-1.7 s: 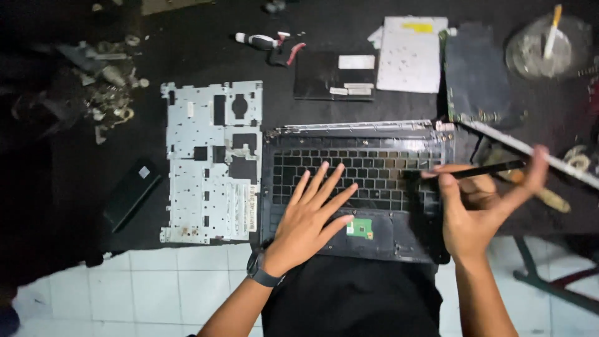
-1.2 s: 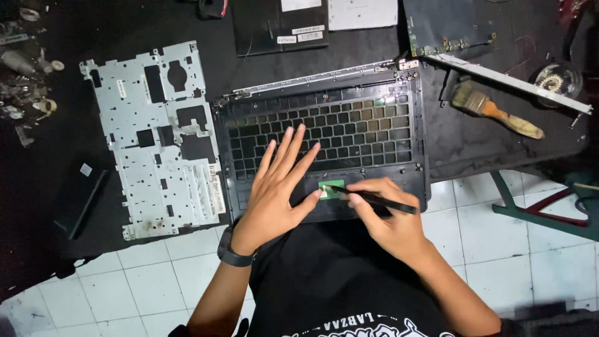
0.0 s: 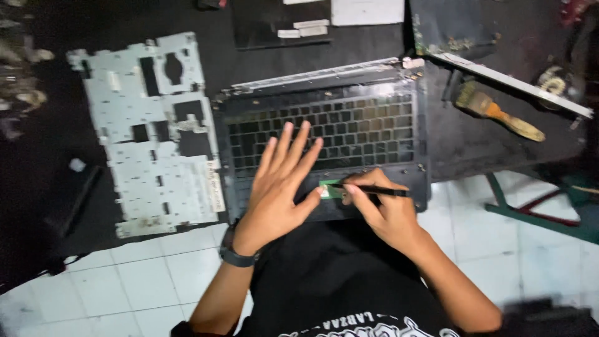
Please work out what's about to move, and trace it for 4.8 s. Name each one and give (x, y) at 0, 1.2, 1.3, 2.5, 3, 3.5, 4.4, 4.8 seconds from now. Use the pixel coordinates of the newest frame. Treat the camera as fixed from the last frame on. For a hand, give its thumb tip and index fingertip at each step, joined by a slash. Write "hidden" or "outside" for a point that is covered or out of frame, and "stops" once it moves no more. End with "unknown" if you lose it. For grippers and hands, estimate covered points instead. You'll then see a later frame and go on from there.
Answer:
left hand: (325, 185)/(323, 139) (319, 192)/(318, 143) stops

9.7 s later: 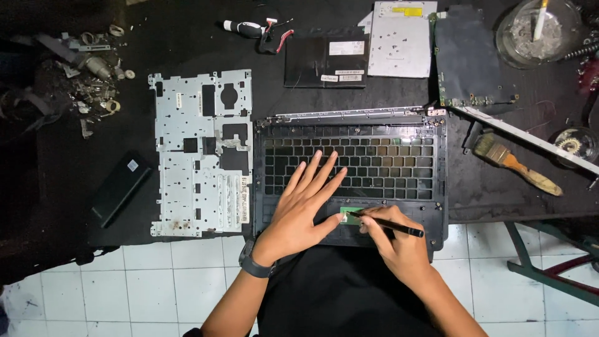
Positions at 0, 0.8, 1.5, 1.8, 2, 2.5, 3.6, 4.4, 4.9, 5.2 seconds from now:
black tweezers: (387, 224) (387, 223) (388, 222) (386, 224) (386, 223) (391, 222) (391, 223) (398, 226) (399, 229) (405, 229)
right hand: (366, 221)/(367, 219) (360, 217)/(364, 219) (369, 220)/(366, 222) (367, 221)/(367, 224) (367, 220)/(367, 225) (370, 217)/(372, 221) (372, 218)/(373, 223) (379, 221)/(383, 223) (377, 222)/(381, 228) (385, 221)/(385, 226)

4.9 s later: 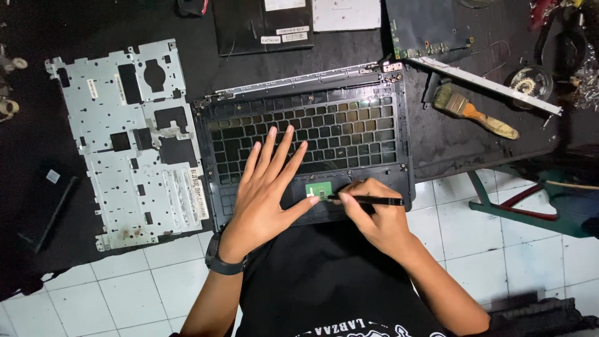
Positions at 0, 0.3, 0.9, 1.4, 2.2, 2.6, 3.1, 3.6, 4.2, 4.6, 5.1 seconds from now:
black tweezers: (366, 199) (372, 198) (367, 195) (367, 193) (367, 194) (364, 197) (368, 194) (368, 194) (373, 196) (371, 197) (371, 241)
right hand: (343, 196)/(348, 201) (350, 194)/(352, 198) (349, 193)/(350, 199) (348, 194)/(349, 196) (348, 194)/(349, 195) (345, 196)/(346, 200) (350, 192)/(351, 193) (348, 192)/(349, 193) (351, 192)/(354, 198) (350, 193)/(353, 202) (367, 248)/(357, 233)

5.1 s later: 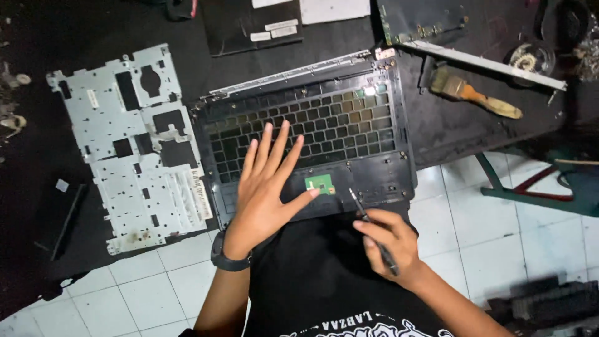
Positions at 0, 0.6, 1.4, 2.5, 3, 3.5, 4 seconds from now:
black tweezers: (373, 231) (353, 235) (351, 231) (346, 234) (381, 213) stops
left hand: (319, 189)/(303, 135) (319, 189)/(303, 135) (315, 193)/(297, 140) (317, 192)/(311, 145) (335, 195)/(330, 190) (333, 193)/(324, 195) (331, 192)/(324, 195)
right hand: (370, 238)/(359, 224) (344, 238)/(340, 228) (344, 234)/(340, 224) (339, 239)/(335, 228) (375, 218)/(370, 205) (375, 221)/(370, 209) (377, 221)/(369, 212)

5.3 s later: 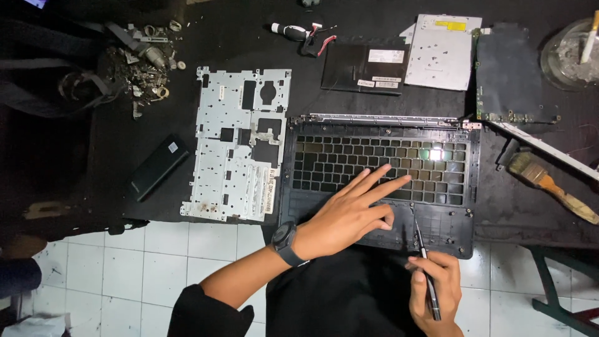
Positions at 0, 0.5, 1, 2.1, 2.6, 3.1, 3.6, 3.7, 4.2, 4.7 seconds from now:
black tweezers: (426, 268) (430, 270) (447, 257) (431, 254) stops
left hand: (389, 227)/(381, 226) (386, 223)/(381, 226) (391, 219)/(391, 215) stops
right hand: (421, 271)/(416, 260) (424, 270)/(417, 260) (439, 249)/(437, 246) (424, 248)/(425, 247) (425, 248)/(425, 248) (425, 250)/(426, 252) (430, 249)/(431, 251) (428, 249)/(429, 249) stops

